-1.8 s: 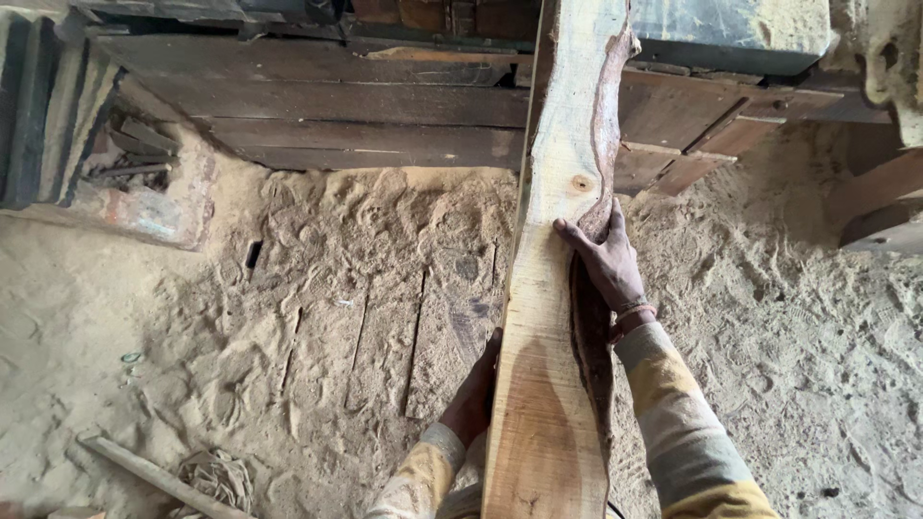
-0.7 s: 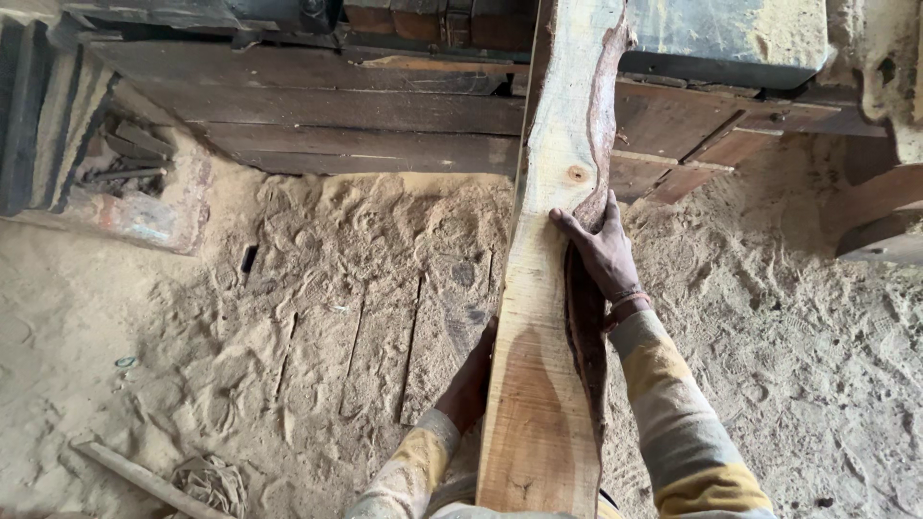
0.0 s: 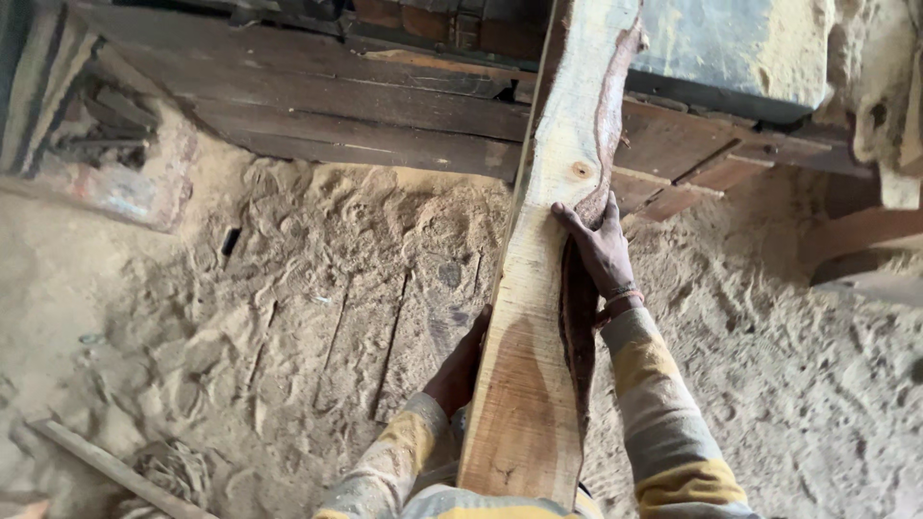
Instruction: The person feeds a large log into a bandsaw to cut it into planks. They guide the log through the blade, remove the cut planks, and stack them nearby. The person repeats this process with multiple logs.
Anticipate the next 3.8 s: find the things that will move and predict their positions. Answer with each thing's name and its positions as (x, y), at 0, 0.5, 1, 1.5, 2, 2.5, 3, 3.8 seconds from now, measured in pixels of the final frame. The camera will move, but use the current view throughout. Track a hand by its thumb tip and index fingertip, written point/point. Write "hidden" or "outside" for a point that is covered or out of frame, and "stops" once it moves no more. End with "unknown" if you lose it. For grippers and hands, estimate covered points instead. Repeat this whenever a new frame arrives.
long sawn log with bark edge: (551, 248) (563, 237) (576, 233) (585, 223) (593, 209) (597, 199) (595, 180) (595, 144)
left hand: (486, 309)/(511, 317) (500, 303)/(532, 312) (509, 299)/(538, 304) (591, 239)/(533, 181) (610, 240)/(544, 164) (610, 230)/(541, 154) (607, 207)/(544, 136) (605, 176)/(539, 111)
right hand: (558, 209)/(603, 188) (588, 202)/(581, 195) (624, 198)/(593, 189) (628, 175)/(638, 161) (588, 123)/(659, 79) (596, 110)/(657, 72) (598, 89)/(658, 56) (595, 52)/(658, 16)

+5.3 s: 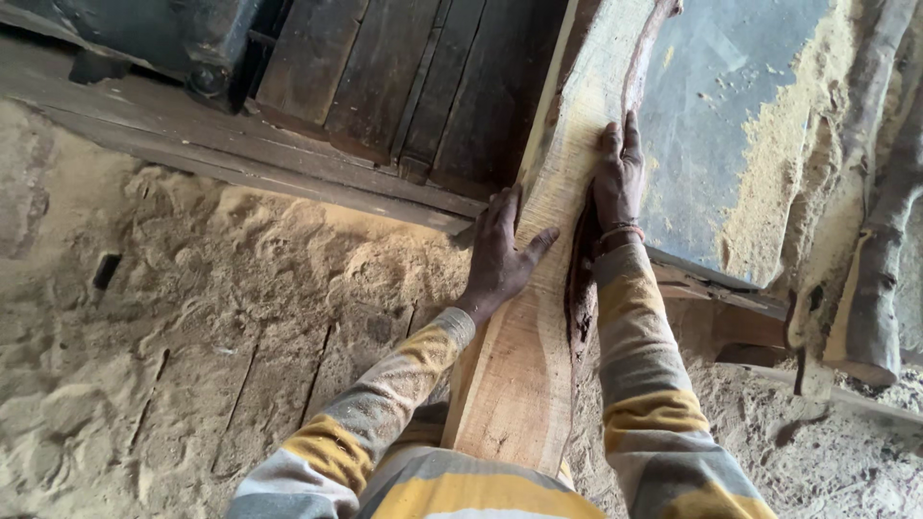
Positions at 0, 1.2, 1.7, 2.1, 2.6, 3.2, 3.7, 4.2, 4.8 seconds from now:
long sawn log with bark edge: (565, 216) (555, 184) (551, 189) (553, 182) (559, 161) (561, 159) (564, 150) (580, 124) (594, 96)
left hand: (557, 232)/(512, 184) (551, 194)/(505, 158) (536, 176)/(504, 147) (531, 161)/(509, 133) (531, 139)/(511, 117) (529, 133)/(514, 112) (526, 137)/(515, 115) (534, 132)/(520, 112) (545, 106)/(531, 89)
right hand: (612, 125)/(634, 109) (628, 79)/(638, 65) (630, 75)/(638, 57) (632, 70)/(642, 51) (628, 77)/(652, 57) (627, 88)/(650, 70) (609, 124)/(643, 102) (603, 145)/(643, 120) (613, 128)/(646, 107)

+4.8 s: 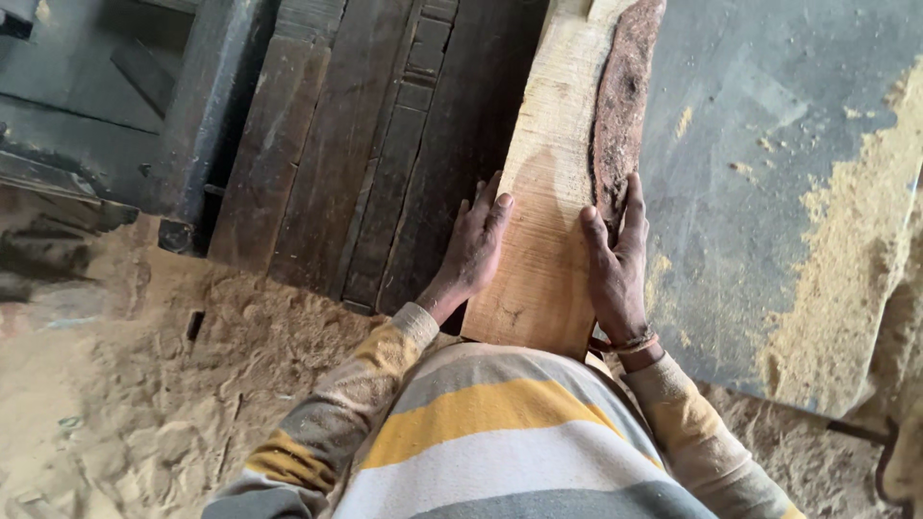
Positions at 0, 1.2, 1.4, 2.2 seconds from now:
long sawn log with bark edge: (565, 173) (579, 171) (579, 168) (585, 150)
left hand: (505, 198)/(502, 168) (512, 188)/(515, 164) (512, 194)/(513, 169) (514, 168)/(516, 147)
right hand: (587, 212)/(635, 173) (611, 184)/(658, 153) (608, 186)/(650, 158) (610, 162)/(649, 138)

